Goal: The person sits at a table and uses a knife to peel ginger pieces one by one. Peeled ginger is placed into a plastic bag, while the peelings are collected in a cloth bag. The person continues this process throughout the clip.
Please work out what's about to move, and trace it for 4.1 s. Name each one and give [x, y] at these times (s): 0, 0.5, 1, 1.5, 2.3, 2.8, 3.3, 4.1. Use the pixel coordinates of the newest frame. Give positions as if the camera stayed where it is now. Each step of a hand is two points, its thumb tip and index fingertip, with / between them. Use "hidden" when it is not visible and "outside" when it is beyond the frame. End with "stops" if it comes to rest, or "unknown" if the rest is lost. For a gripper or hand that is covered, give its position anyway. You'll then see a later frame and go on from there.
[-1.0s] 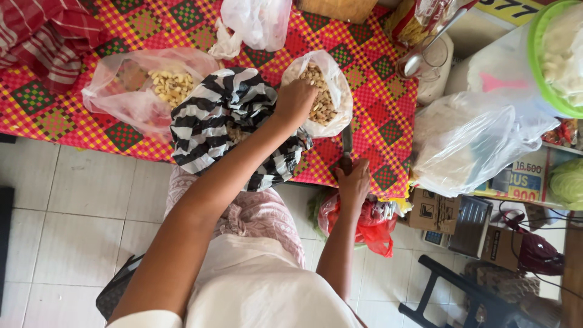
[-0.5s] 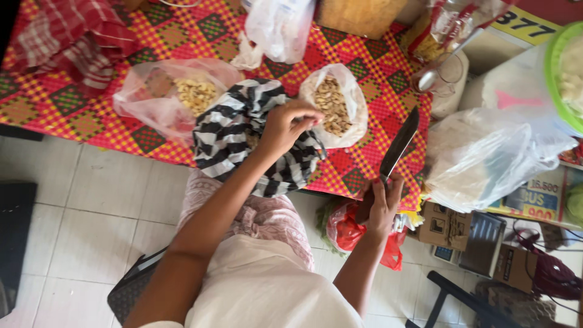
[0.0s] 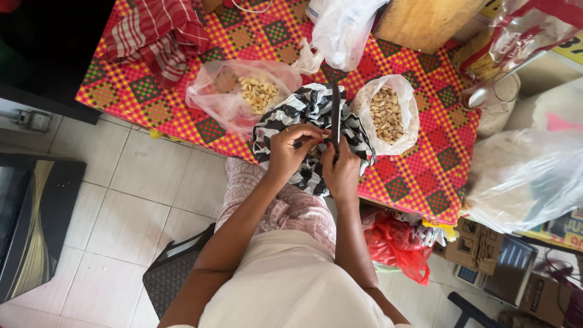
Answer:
large dark-bladed knife: [335, 135] [341, 144] [348, 145] [342, 142] [354, 141] [337, 144] stops
small ginger piece: [325, 135] [331, 145] [336, 148] [331, 145] [321, 138] [320, 137] [323, 138] [322, 142]
left hand: [318, 139]/[318, 134] [325, 143]/[328, 139] [331, 147]/[332, 143] [325, 146]/[327, 136] [318, 142]/[321, 133] [316, 141]/[317, 132] [318, 142]/[318, 136] [317, 141]/[321, 135]
right hand: [332, 143]/[330, 132] [334, 150]/[342, 136] [337, 150]/[337, 140] [333, 149]/[336, 139] [344, 144]/[346, 137] [333, 148]/[332, 141] [324, 149]/[332, 140] [325, 149]/[329, 139]

